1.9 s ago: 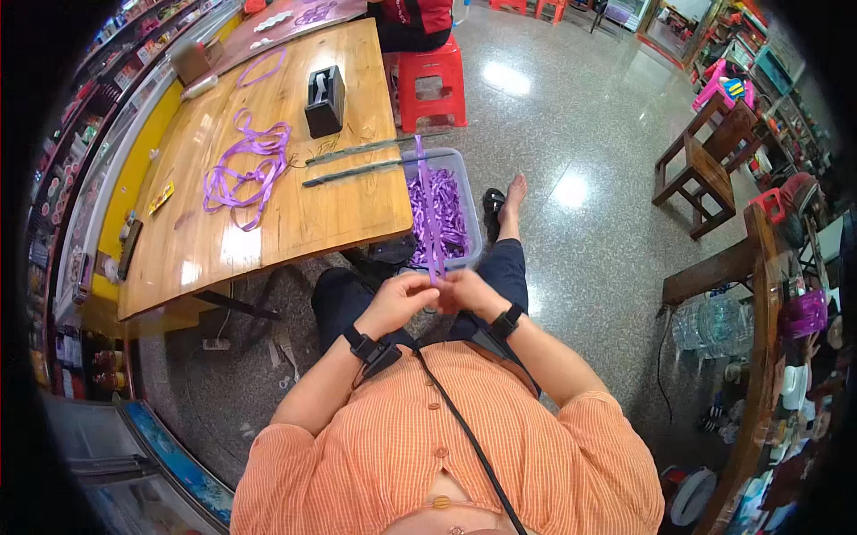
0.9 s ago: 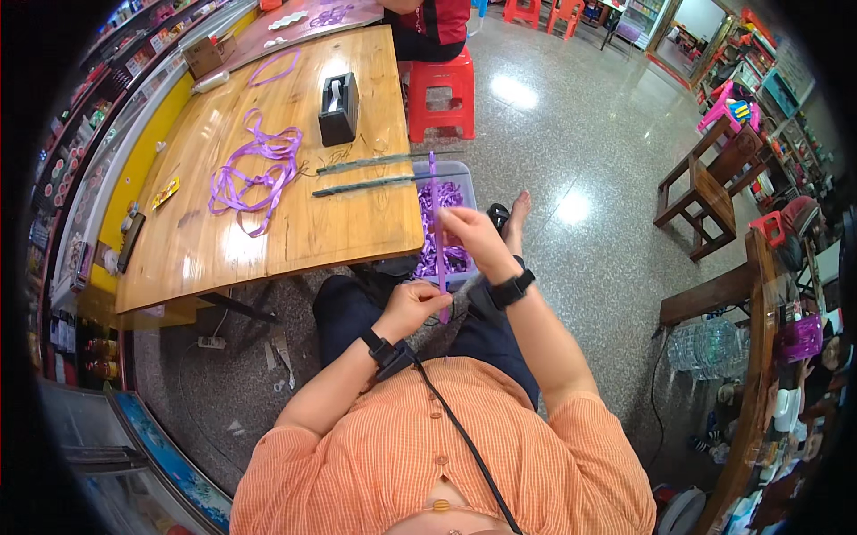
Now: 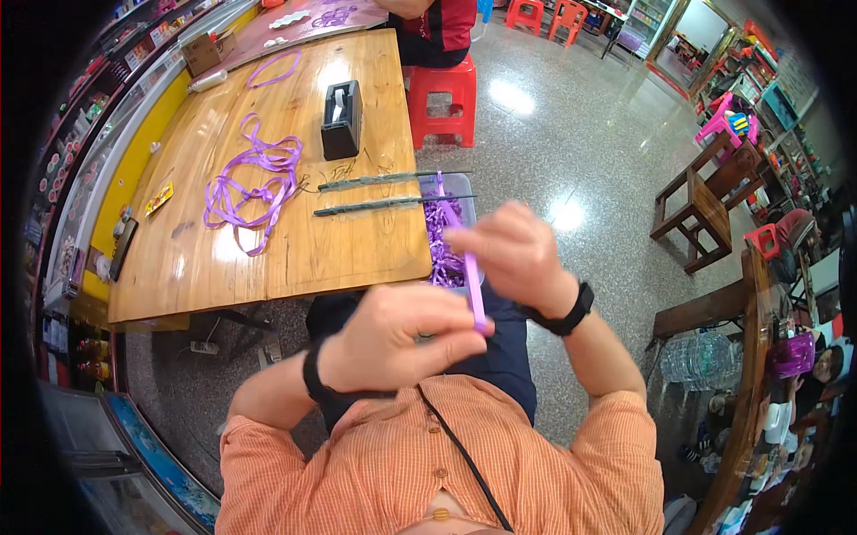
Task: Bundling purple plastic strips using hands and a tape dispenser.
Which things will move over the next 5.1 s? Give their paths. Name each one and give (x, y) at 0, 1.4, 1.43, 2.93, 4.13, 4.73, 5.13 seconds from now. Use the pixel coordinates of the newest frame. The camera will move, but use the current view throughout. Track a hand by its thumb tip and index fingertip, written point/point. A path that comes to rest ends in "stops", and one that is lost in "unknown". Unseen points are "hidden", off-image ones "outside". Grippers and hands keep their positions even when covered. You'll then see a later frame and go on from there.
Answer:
purple plastic strip: (466, 261) (444, 229) (444, 229) (448, 201) (447, 189) stops
left hand: (470, 340)/(481, 318) (438, 178)/(434, 176) (438, 178)/(434, 176) (449, 229)/(451, 221) (436, 180)/(437, 178) (435, 166)/(435, 164) (447, 196)/(440, 217)
right hand: (474, 244)/(454, 232) (450, 273)/(442, 286) (450, 276)/(442, 290) (464, 233)/(463, 222) (453, 196)/(440, 180) (446, 209)/(435, 219) (451, 209)/(442, 218)

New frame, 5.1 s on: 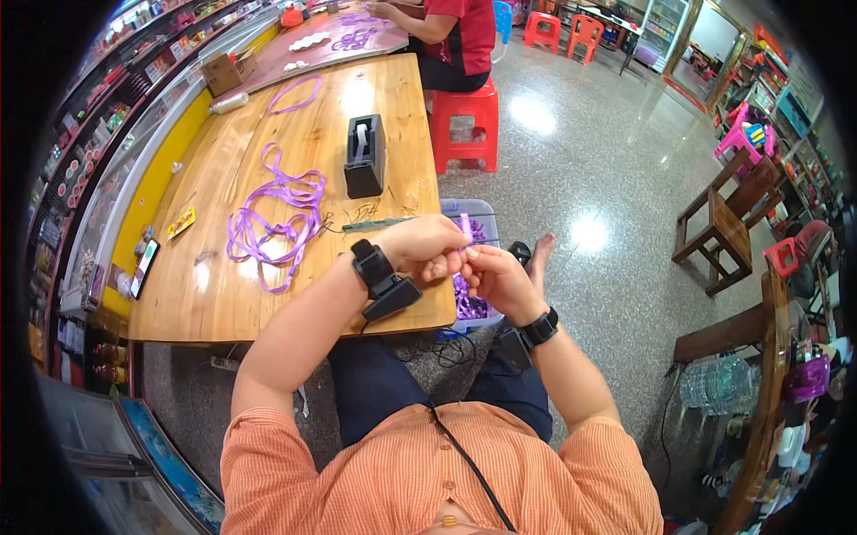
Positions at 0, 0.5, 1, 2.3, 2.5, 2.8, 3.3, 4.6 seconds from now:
right hand: (472, 252)/(463, 261) (384, 152)/(391, 164) (361, 136)/(367, 145) (414, 186)/(422, 193) (458, 213)/(466, 218) (468, 227)/(473, 222) (471, 232)/(460, 225) (458, 230)/(446, 232)

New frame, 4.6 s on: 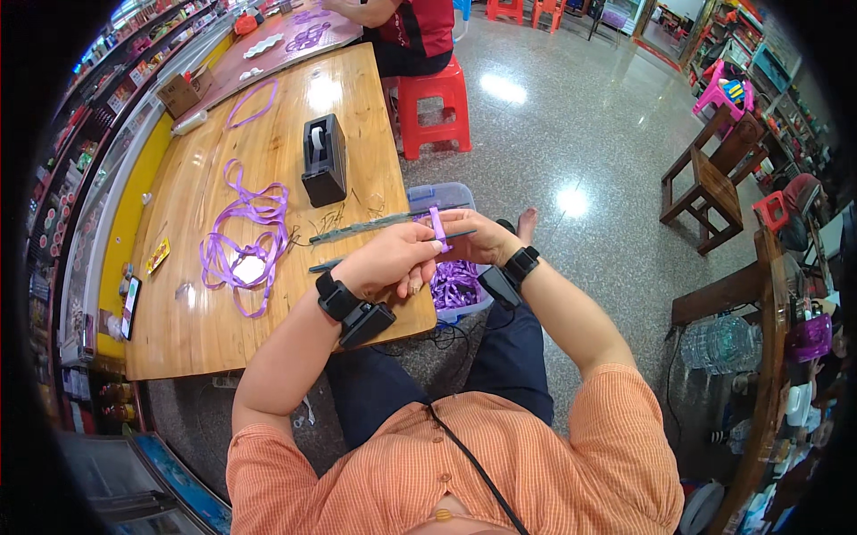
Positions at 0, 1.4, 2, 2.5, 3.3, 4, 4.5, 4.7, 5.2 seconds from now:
purple plastic strip: (438, 229) (439, 230) (437, 235) (484, 222) hidden hidden hidden hidden hidden
purple plastic strip: hidden hidden hidden hidden hidden hidden hidden (390, 240) (356, 318)
tangled bunch of purple plastic strips: (244, 238) (244, 238) (244, 238) (244, 238) (236, 241) (247, 253) (255, 301) (290, 294) (285, 243)
left hand: (439, 246)/(439, 258) (425, 233)/(430, 235) (424, 232)/(436, 229) (418, 218)/(431, 218) (282, 199)/(280, 192) (238, 131)/(244, 123) (241, 90)/(262, 72) (364, 212)/(377, 195) (254, 174)/(264, 180)
right hand: (433, 224)/(422, 227) (445, 210)/(434, 219) (443, 214)/(434, 224) (494, 208)/(482, 211) (444, 262)/(446, 260) (378, 321)/(383, 319) (377, 325)/(379, 315) (383, 295)/(408, 227) (379, 306)/(375, 299)

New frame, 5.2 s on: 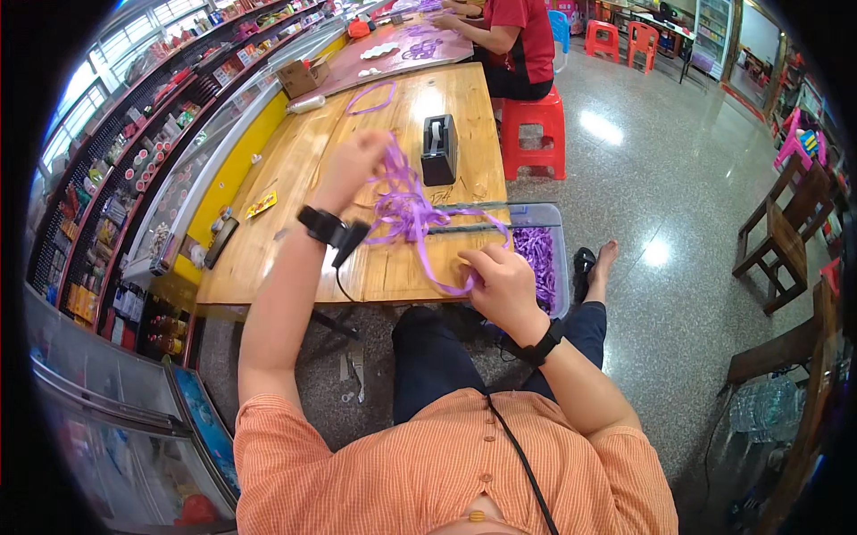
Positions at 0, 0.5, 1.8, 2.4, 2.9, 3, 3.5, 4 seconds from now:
purple plastic strip: (449, 274) (446, 255) (438, 257) (428, 263) (431, 256) (443, 248) (478, 237) (446, 249)
tangled bunch of purple plastic strips: (402, 201) (357, 163) (352, 212) (317, 165) (304, 177) (308, 182) (349, 196) (354, 192)
left hand: (387, 141)/(392, 149) (236, 44)/(260, 39) (345, 218)/(333, 217) (257, 52)/(271, 60) (235, 54)/(245, 66) (251, 75)/(259, 83) (376, 211)/(378, 202) (348, 157)/(354, 158)
right hand: (470, 268)/(469, 261) (473, 268)/(469, 260) (474, 270)/(475, 262) (476, 269)/(472, 261) (482, 263)/(477, 251) (495, 250)/(493, 236) (548, 232)/(545, 222) (493, 260)/(481, 250)

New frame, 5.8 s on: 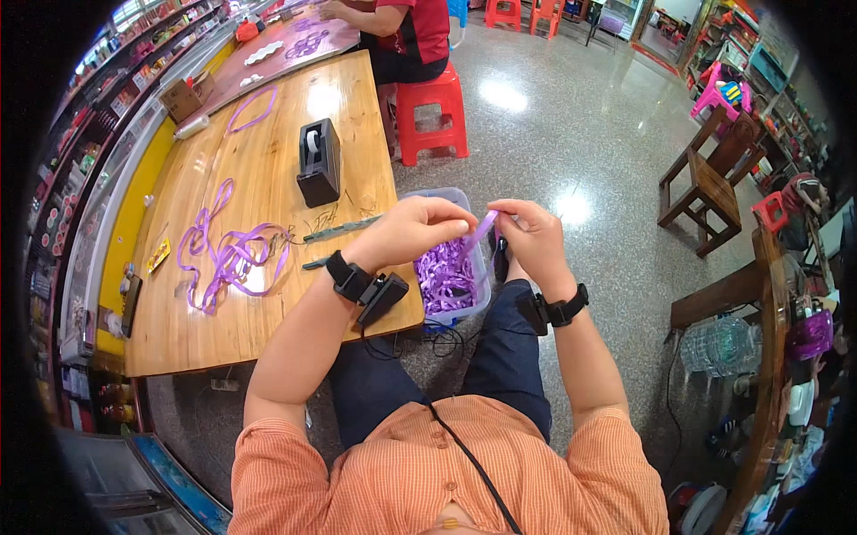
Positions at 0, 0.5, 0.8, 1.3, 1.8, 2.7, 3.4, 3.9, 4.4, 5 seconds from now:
purple plastic strip: (481, 230) (452, 213) (435, 217) (434, 271) (440, 298) (442, 301) (446, 308) (448, 315) (444, 314) (417, 205)
left hand: (463, 219)/(469, 224) (421, 203)/(424, 199) (424, 207)/(428, 200) (418, 214)/(425, 205) (436, 305)/(439, 291) (457, 361)/(457, 370) (462, 360)/(469, 373) (472, 414)/(472, 405) (457, 409)/(470, 397) (394, 171)/(399, 162)
right hand: (496, 219)/(492, 205) (461, 198)/(454, 190) (432, 222)/(427, 217) (438, 315)/(443, 324) (451, 363)/(451, 373) (454, 304)/(445, 311) (428, 244)/(426, 256) (426, 255)/(428, 272) (458, 311)/(437, 303) (414, 181)/(416, 180)

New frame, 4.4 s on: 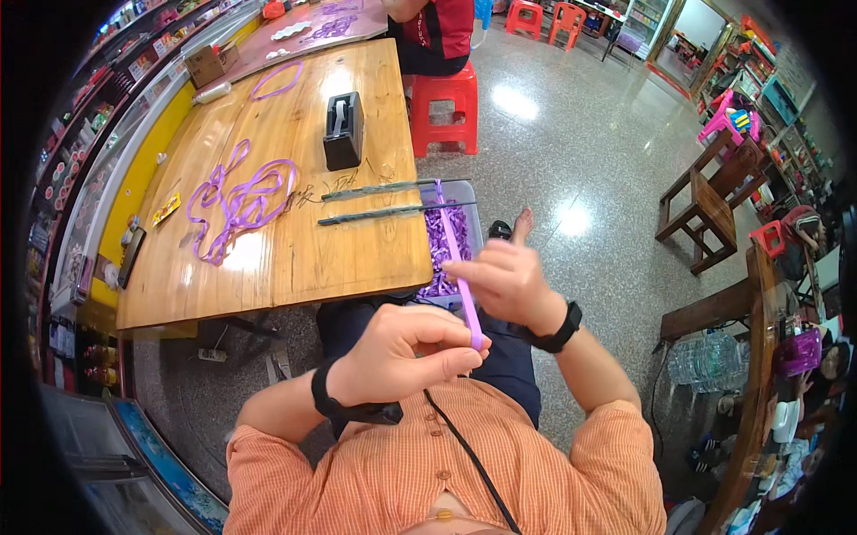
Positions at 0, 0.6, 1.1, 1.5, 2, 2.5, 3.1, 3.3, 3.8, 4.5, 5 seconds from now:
purple plastic strip: (459, 267) (437, 178) (441, 226) (445, 237) (445, 240) (448, 192) (439, 174) (439, 176) (442, 184) (442, 200) (441, 196)
left hand: (467, 356)/(480, 345) (425, 138)/(428, 132) (441, 187)/(437, 185) (443, 187)/(438, 184) (440, 185)/(437, 185) (435, 182)/(434, 181) (423, 164)/(424, 171) (429, 169)/(432, 172) (434, 177)/(437, 176) stops
right hand: (470, 273)/(452, 260) (433, 160)/(434, 160) (450, 246)/(440, 254) (446, 270)/(445, 274) (466, 299)/(444, 295) (463, 203)/(450, 189) (433, 161)/(433, 152) (435, 165)/(432, 158) (440, 167)/(435, 164) (443, 214)/(434, 216) (446, 214)/(439, 223)

